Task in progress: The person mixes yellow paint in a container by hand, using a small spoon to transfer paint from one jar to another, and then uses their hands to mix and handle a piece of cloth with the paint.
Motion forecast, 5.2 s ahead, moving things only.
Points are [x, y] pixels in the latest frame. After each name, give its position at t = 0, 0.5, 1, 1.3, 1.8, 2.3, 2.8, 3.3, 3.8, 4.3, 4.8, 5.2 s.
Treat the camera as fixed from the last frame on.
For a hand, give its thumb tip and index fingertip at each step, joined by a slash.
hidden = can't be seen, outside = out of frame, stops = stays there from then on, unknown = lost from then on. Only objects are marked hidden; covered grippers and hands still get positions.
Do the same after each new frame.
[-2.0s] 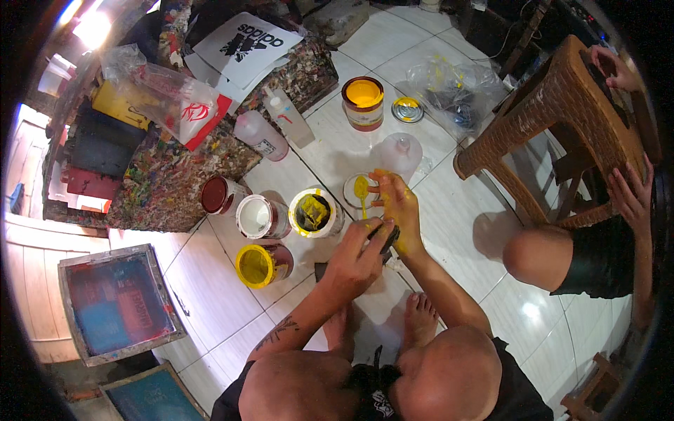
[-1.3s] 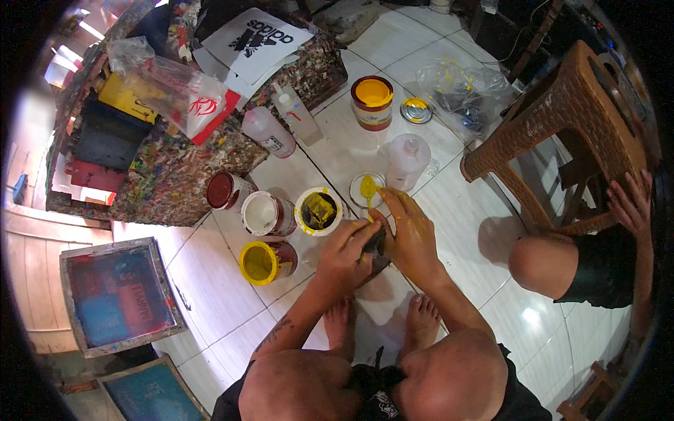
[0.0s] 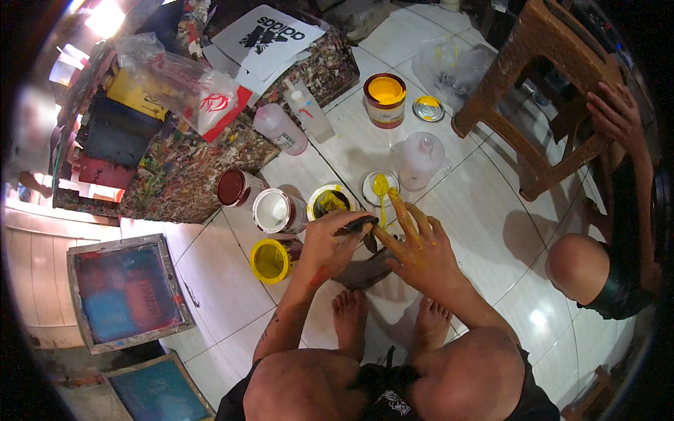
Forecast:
small dark paint-stained rag: [361, 228] [359, 242] [365, 245] [364, 226] [352, 240] [341, 240] [363, 240] [394, 260] [389, 267] [377, 239] [363, 224] [363, 224]
left hand: [368, 231]/[368, 215] [367, 239]/[365, 235] [361, 237]/[365, 228] [363, 232]/[364, 213] [365, 238]/[369, 233] [357, 240]/[359, 228] [369, 240]/[373, 236] [401, 256]/[406, 234] [384, 273]/[397, 245] [370, 290]/[366, 258] [377, 277]/[370, 256] [363, 247]/[369, 233]
right hand: [396, 253]/[378, 226] [393, 262]/[374, 239] [396, 267]/[371, 240] [396, 274]/[373, 250] [398, 275]/[373, 256] [384, 290]/[362, 262] [408, 282]/[386, 261] [395, 281]/[383, 265] [393, 296]/[377, 281] [376, 246]/[379, 247] [385, 261]/[383, 265] [372, 254]/[370, 242]

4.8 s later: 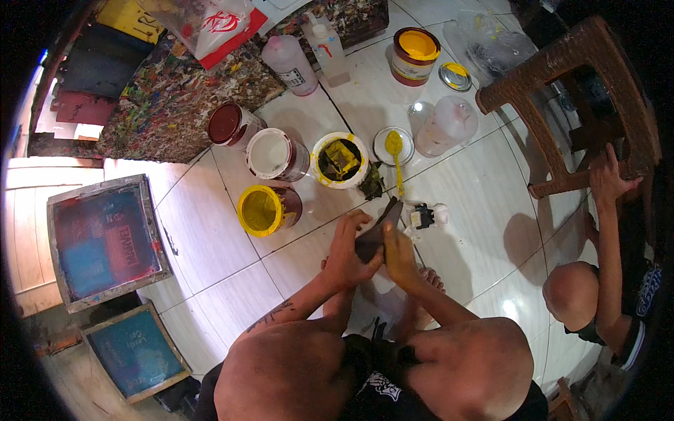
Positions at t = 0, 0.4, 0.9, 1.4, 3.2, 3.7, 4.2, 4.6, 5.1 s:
brown-grey cloth strip: [376, 234] [377, 229] [418, 187] [428, 215] [378, 199] [393, 186] [431, 245] [424, 191] [452, 188]
left hand: [378, 243]/[374, 218] [367, 207]/[374, 193] [404, 234]/[401, 193] [410, 186]/[412, 156] [333, 154]/[378, 145] [350, 153]/[374, 139] [390, 193]/[382, 199] [395, 169]/[384, 152] [407, 195]/[411, 165]
right hand: [389, 226]/[384, 229] [377, 217]/[375, 202] [426, 194]/[404, 169] [423, 176]/[414, 195] [351, 217]/[345, 174] [366, 194]/[373, 147] [386, 151]/[400, 117] [367, 195]/[359, 157] [365, 216]/[350, 198]

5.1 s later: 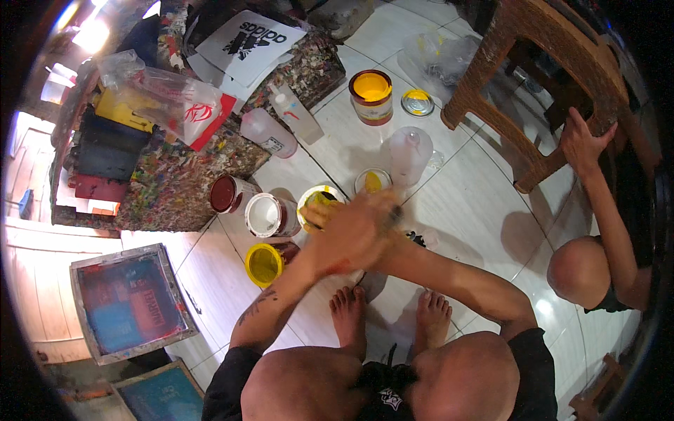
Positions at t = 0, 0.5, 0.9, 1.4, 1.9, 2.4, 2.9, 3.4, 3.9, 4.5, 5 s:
brown-grey cloth strip: [393, 216] [430, 242] [422, 219] [374, 199] [378, 244] [378, 255] [382, 244] [384, 229] [401, 236] [411, 211] [394, 222]
left hand: [389, 226]/[388, 199] [419, 258]/[415, 250] [405, 241]/[409, 226] [375, 203]/[382, 165] [394, 237]/[393, 244] [378, 256]/[379, 263] [376, 239]/[384, 236] [384, 236]/[387, 196] [413, 242]/[386, 195] [408, 200]/[376, 171] [380, 189]/[406, 188]
right hand: [359, 253]/[344, 239] [350, 271]/[332, 257] [359, 263]/[341, 249] [382, 253]/[372, 234] [379, 300]/[363, 275] [392, 339]/[408, 315] [398, 326]/[413, 303] [390, 285]/[376, 259] [421, 184]/[384, 156] [421, 196]/[406, 194] [384, 215]/[378, 192]

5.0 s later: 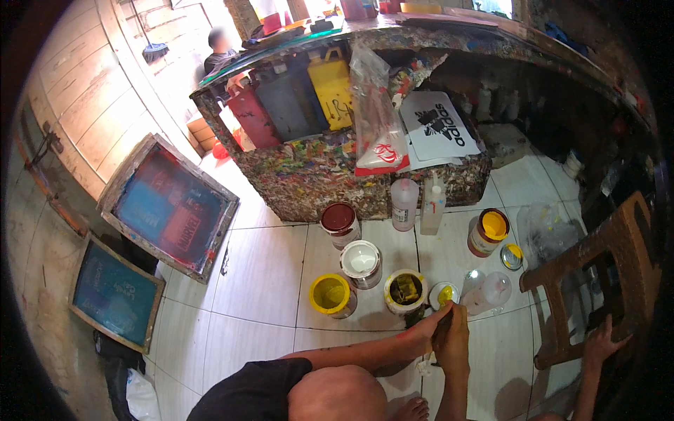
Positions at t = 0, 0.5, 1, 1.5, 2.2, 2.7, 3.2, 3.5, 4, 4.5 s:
brown-grey cloth strip: [442, 329] [464, 292] [449, 316] [428, 313] [424, 299] [428, 298] [434, 319] [426, 306] [437, 307] [447, 328]
left hand: [448, 301]/[463, 312] [450, 286]/[462, 285] [453, 309]/[464, 294] [421, 285]/[427, 271] [404, 253]/[450, 264] [405, 260]/[452, 268] [432, 287]/[459, 296] [428, 278]/[452, 277] [435, 279]/[450, 285] [442, 297]/[454, 288]
right hand: [443, 320]/[451, 302] [428, 325]/[455, 297] [460, 304]/[480, 279] [431, 317]/[435, 295] [408, 332]/[411, 315] [409, 318]/[415, 301] [446, 297]/[448, 284] [410, 322]/[442, 285] [452, 315]/[421, 324] [451, 326]/[440, 299]

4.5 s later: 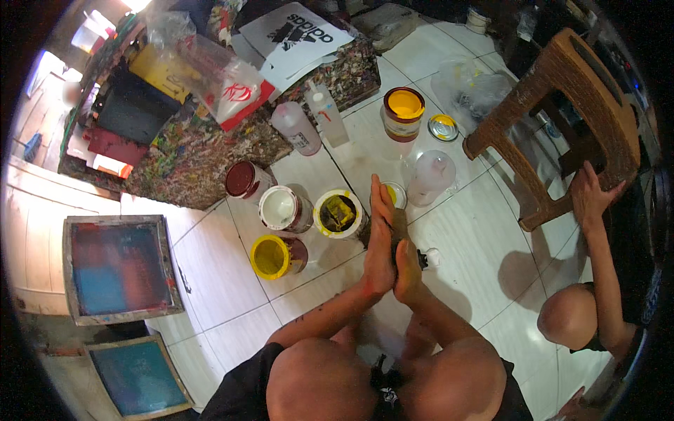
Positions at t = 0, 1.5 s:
brown-grey cloth strip: [397, 242] [344, 285]
left hand: [374, 211]/[387, 193] [348, 295]/[350, 275]
right hand: [397, 242]/[372, 213] [364, 270]/[370, 255]

